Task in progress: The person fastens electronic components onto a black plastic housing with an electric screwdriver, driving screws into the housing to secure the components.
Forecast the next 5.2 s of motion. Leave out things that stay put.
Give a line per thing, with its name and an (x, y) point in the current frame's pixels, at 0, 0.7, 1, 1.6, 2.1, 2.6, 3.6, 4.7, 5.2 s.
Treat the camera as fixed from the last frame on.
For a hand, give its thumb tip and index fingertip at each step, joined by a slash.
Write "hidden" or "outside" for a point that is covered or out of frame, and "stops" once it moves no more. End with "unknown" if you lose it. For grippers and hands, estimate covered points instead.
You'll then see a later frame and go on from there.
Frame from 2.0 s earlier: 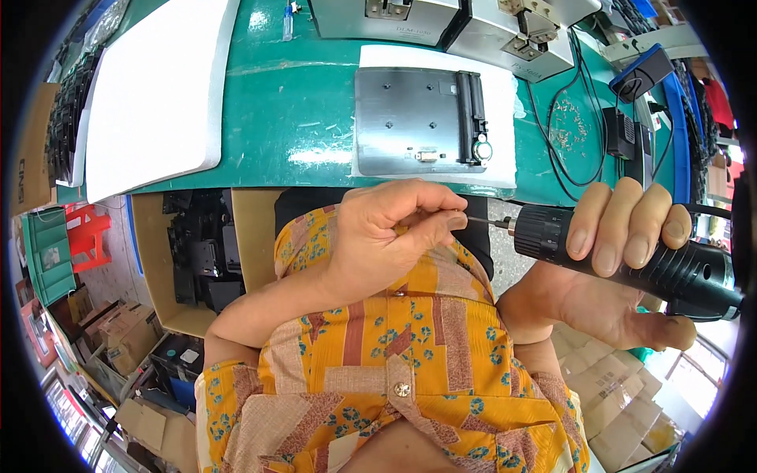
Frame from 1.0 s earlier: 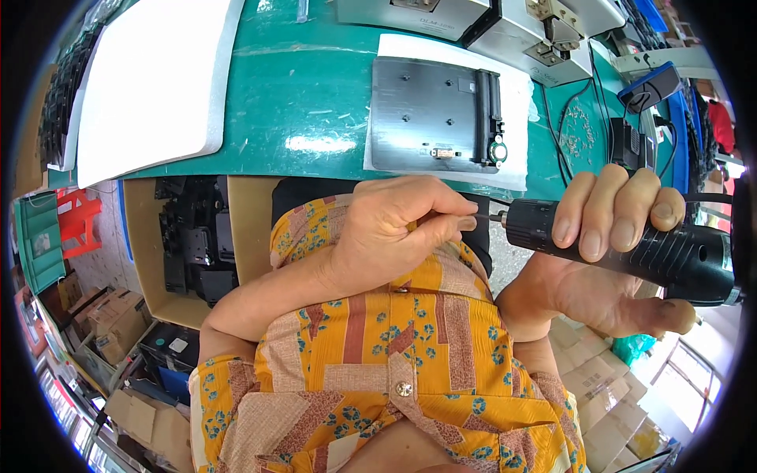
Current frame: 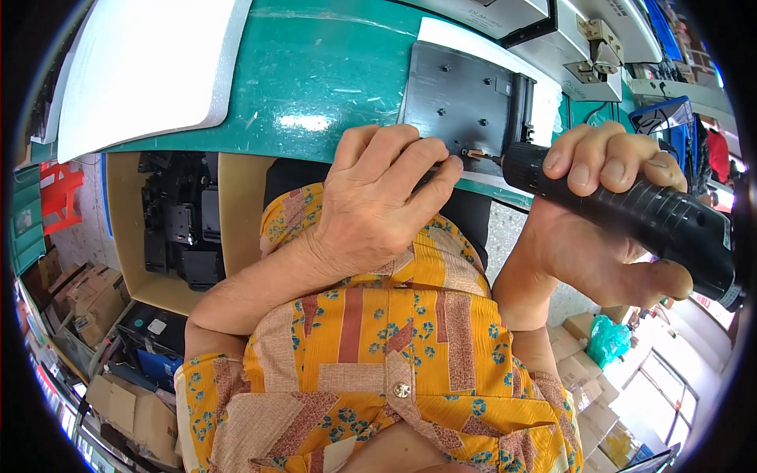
black electric screwdriver: (627, 210) (617, 204) (621, 208) (619, 207) (630, 226) (632, 192) (634, 172) (616, 153) (615, 152)
black plastic housing: (467, 106) (467, 106) (467, 106) (467, 106) (467, 106) (487, 114) (333, 347) (197, 226) (165, 253)
left hand: (425, 189)/(451, 167) (426, 193)/(449, 166) (430, 195)/(454, 166) (438, 195)/(451, 172) (428, 189)/(437, 177) (476, 172)/(514, 67) (423, 365)/(322, 221) (189, 237)/(197, 239) (166, 268)/(171, 270)
right hand: (674, 331)/(668, 174) (660, 342)/(652, 157) (661, 348)/(656, 156) (650, 360)/(643, 157) (642, 325)/(629, 175) (637, 199)/(633, 154) (660, 175)/(638, 131) (679, 151)/(650, 132) unknown

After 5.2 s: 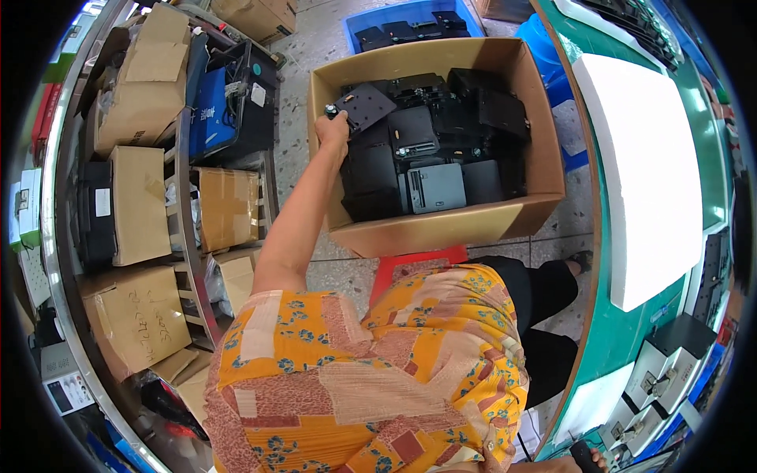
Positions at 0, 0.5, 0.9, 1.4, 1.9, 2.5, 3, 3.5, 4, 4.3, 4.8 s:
black electric screwdriver: (585, 461) (587, 460) (590, 461) (588, 463) (589, 464) (586, 463) (587, 462) (587, 458) outside outside outside
black plastic housing: (362, 108) (367, 105) (377, 109) (399, 105) (368, 99) (372, 101) (365, 98) (365, 98) (365, 98) (365, 98) hidden
left hand: (348, 112)/(344, 116) (362, 119)/(351, 117) (376, 116)/(367, 108) (379, 106)/(381, 97) (344, 80)/(351, 66) (376, 113)/(371, 101) (399, 115)/(397, 106) (394, 113)/(388, 103) (473, 200)/(484, 195) (607, 196)/(624, 193) (576, 170)/(545, 184)

